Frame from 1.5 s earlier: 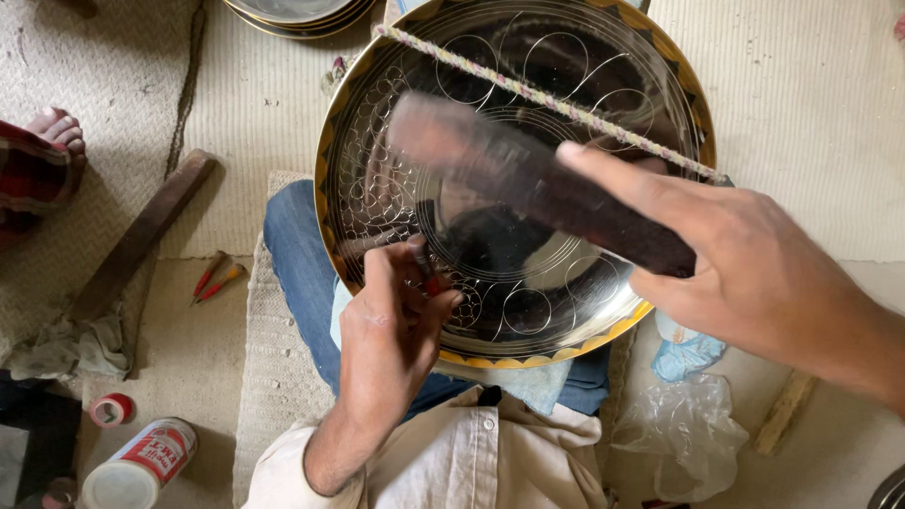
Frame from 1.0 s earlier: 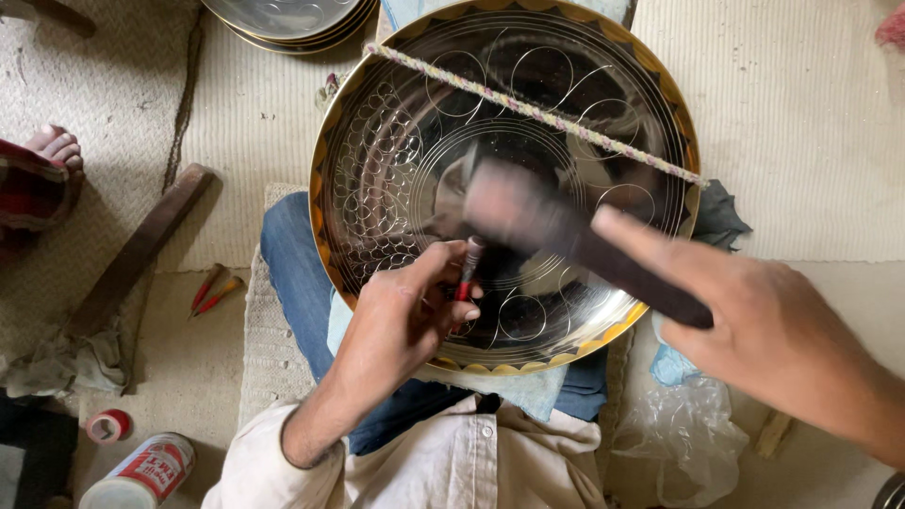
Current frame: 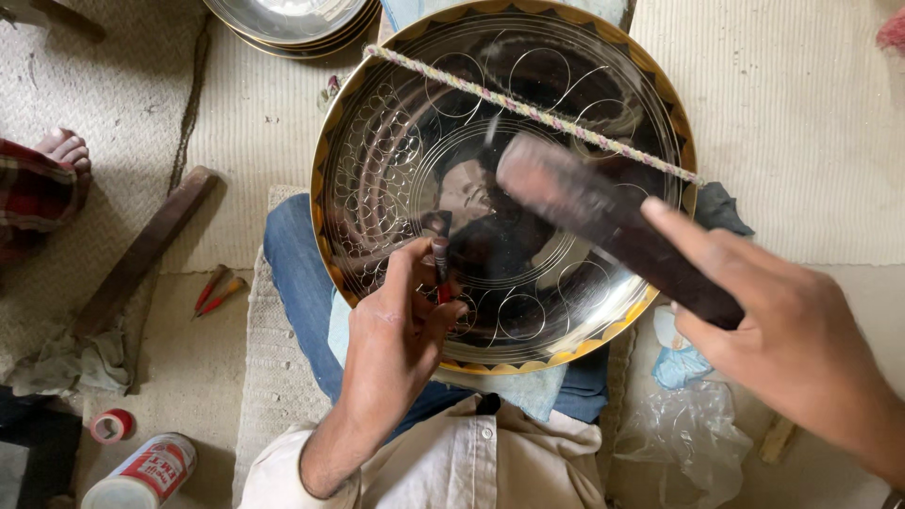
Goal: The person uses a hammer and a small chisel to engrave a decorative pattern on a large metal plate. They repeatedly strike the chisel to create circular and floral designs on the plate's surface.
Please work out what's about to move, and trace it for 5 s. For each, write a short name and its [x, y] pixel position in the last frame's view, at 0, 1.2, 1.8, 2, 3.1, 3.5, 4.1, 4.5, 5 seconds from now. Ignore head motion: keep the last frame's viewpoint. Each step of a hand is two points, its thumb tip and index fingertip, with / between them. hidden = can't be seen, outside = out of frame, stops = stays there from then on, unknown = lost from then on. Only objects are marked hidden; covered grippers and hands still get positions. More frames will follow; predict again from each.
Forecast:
dark wooden mallet bar: [622, 233] [547, 165] [548, 238] [562, 238] [618, 254] [727, 199] [639, 357] [671, 368] [800, 414]
small chisel with red band: [441, 276] [420, 293] [425, 294] [430, 291] [493, 281] [500, 285] [530, 300] [527, 287] [531, 293]
left hand: [454, 303]/[431, 237] [446, 297]/[397, 268] [451, 298]/[400, 274] [452, 297]/[409, 269] [480, 309]/[507, 262] [493, 311]/[518, 252] [508, 321]/[562, 304] [518, 312]/[559, 257] [524, 316]/[569, 270]
right hand: [674, 304]/[654, 211] [652, 243]/[583, 124] [649, 281]/[528, 194] [662, 272]/[531, 191] [685, 322]/[640, 211] [700, 319]/[730, 195] [622, 406]/[666, 361] [596, 389]/[620, 387] [688, 410]/[791, 390]

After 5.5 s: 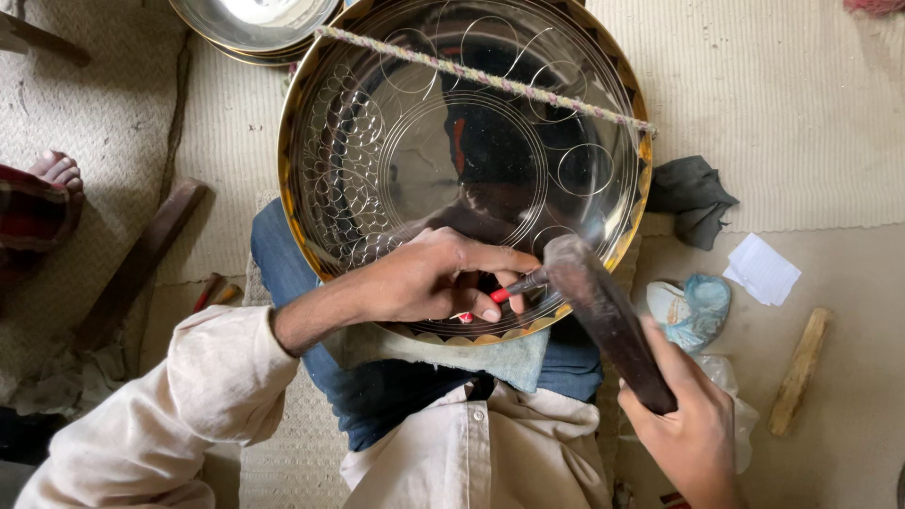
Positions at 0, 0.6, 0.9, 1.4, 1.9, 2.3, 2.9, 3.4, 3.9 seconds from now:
dark wooden mallet bar: [611, 325] [612, 378] [601, 365] [605, 361] [618, 337] [610, 259] [591, 241] [623, 286] [595, 195]
small chisel with red band: [506, 293] [502, 334] [507, 311] [507, 318] [498, 273] [445, 256] [470, 264] [475, 256] [458, 255]
left hand: [471, 301]/[545, 268] [458, 332]/[542, 330] [472, 318]/[557, 304] [453, 312]/[550, 308] [474, 289]/[532, 246] [463, 277]/[446, 224] [472, 284]/[478, 225] [477, 279]/[498, 229] [471, 276]/[457, 227]
right hand: [624, 384]/[663, 322] [602, 413]/[651, 388] [597, 406]/[638, 377] [611, 400]/[649, 369] [615, 392]/[657, 339] [648, 319]/[667, 248] [663, 302]/[618, 208] [636, 353]/[659, 262] [633, 277]/[638, 169]

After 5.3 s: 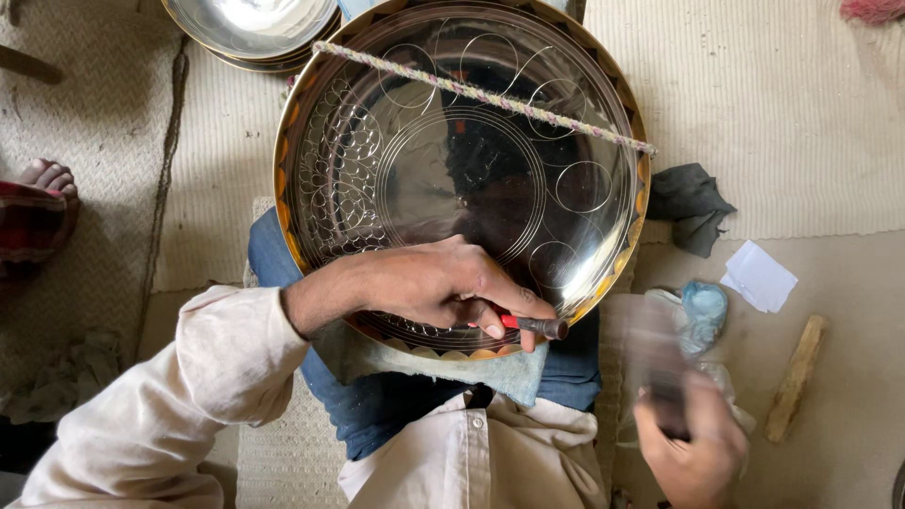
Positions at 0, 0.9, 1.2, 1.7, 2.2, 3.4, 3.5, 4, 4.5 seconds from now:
dark wooden mallet bar: [656, 365] [653, 210] [576, 213] [637, 118] [610, 201] [682, 368] [639, 356] [651, 271] [740, 124]
small chisel with red band: [523, 324] [452, 255] [458, 257] [440, 255] [477, 254] [528, 312] [525, 306] [500, 264] [439, 249]
left hand: [469, 318]/[561, 312] [467, 274]/[450, 228] [471, 275]/[458, 226] [464, 266]/[435, 229] [480, 274]/[482, 226] [490, 312]/[565, 304] [480, 305]/[561, 295] [477, 284]/[512, 238] [462, 262]/[431, 225]
right hand: [647, 397]/[741, 361] [653, 287]/[697, 190] [648, 282]/[599, 192] [646, 236]/[672, 112] [655, 285]/[635, 177] [636, 391]/[723, 361] [627, 388]/[672, 350] [647, 343]/[681, 255] [654, 260]/[712, 153]

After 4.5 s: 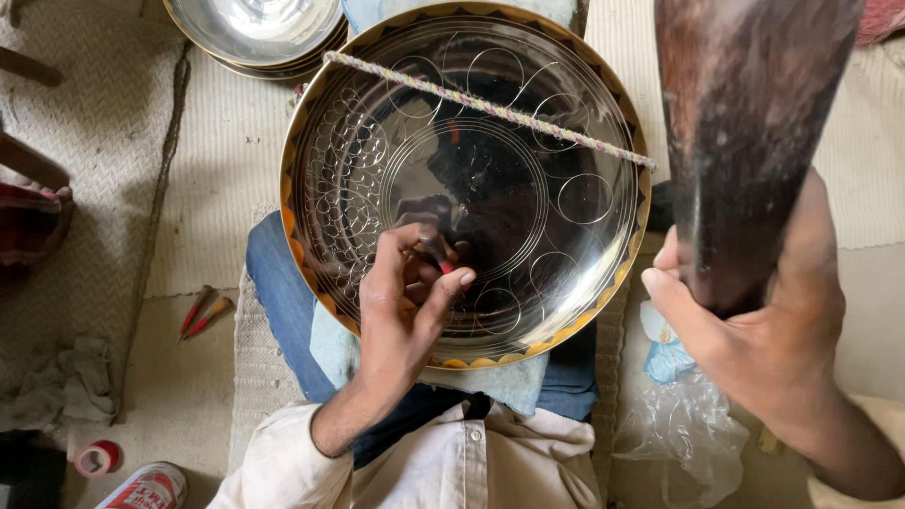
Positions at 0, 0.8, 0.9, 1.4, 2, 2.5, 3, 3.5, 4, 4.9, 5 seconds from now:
dark wooden mallet bar: [742, 141] [640, 309] [627, 328] [728, 401] [626, 296] [732, 154] [618, 261] [723, 343] [646, 353] [696, 150] [585, 235]
small chisel with red band: [441, 259] [520, 287] [524, 295] [533, 321] [469, 243] [454, 251] [505, 256] [533, 296] [541, 299] [434, 252] [442, 254]
left hand: [464, 271]/[434, 234] [497, 297]/[549, 262] [505, 302]/[550, 266] [503, 319]/[574, 321] [483, 263]/[490, 216] [477, 264]/[453, 237] [503, 274]/[515, 229] [507, 303]/[568, 281] [487, 298]/[576, 291] [458, 262]/[431, 229] [462, 265]/[440, 234]
right hand: [656, 272]/[716, 169] [661, 369]/[683, 291] [643, 378]/[690, 311] [641, 397]/[736, 392] [637, 354]/[667, 286] [669, 268]/[696, 172] [684, 319]/[675, 222] [639, 382]/[688, 336] [640, 387]/[713, 352] [651, 264]/[693, 165] [648, 274]/[602, 191]

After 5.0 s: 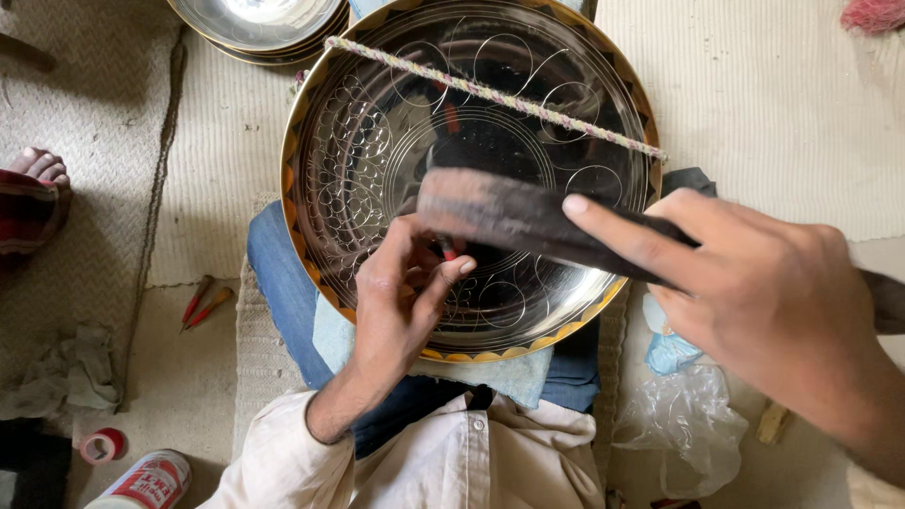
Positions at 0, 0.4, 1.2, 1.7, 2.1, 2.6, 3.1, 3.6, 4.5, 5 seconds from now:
dark wooden mallet bar: [594, 233] [630, 265] [668, 360] [637, 252] [618, 258] [647, 267] [600, 220] [590, 229] [689, 317] [764, 313]
small chisel with red band: [447, 250] [489, 250] [527, 300] [489, 250] [488, 243] [508, 265] [442, 240] [450, 247] [504, 223] [536, 238]
left hand: [467, 262]/[444, 230] [488, 266]/[499, 225] [477, 292]/[561, 292] [480, 270]/[500, 222] [483, 265]/[505, 217] [474, 274]/[529, 241] [467, 250]/[442, 217] [473, 255]/[453, 222] [509, 256]/[516, 189] [528, 266]/[552, 207]
right hand: [657, 273]/[614, 188] [673, 310]/[677, 214] [630, 381]/[692, 350] [650, 308]/[682, 237] [657, 316]/[660, 232] [668, 315]/[688, 246] [677, 248]/[615, 182] [681, 260]/[612, 196] [599, 346]/[639, 322] [650, 357]/[752, 324]

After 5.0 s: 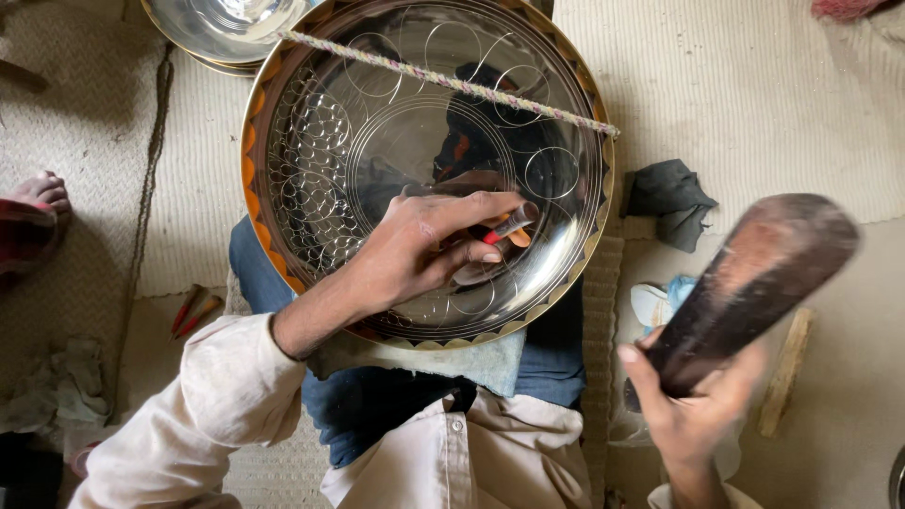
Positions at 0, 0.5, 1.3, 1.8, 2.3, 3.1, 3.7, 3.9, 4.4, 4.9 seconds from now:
dark wooden mallet bar: [742, 297] [655, 269] [678, 343] [592, 246] [589, 180] [658, 269] [607, 310] [595, 272] [581, 197] [592, 188]
small chisel with red band: [505, 228] [511, 245] [525, 288] [487, 233] [456, 224] [517, 261] [517, 277] [497, 253] [444, 244] [451, 238]
left hand: [499, 255]/[518, 197] [502, 260]/[539, 219] [491, 289]/[565, 279] [481, 251]/[498, 200] [462, 246]/[458, 190] [480, 272]/[538, 236] [474, 285]/[547, 259] [463, 269]/[515, 220] [452, 264]/[446, 208] [461, 259]/[452, 211]
right hand: [634, 347]/[732, 309] [638, 330]/[697, 257] [612, 355]/[683, 330] [646, 316]/[643, 240] [657, 247]/[645, 158] [637, 335]/[698, 269] [611, 355]/[648, 304] [641, 337]/[644, 265] [642, 248]/[630, 159] [620, 257]/[642, 155]

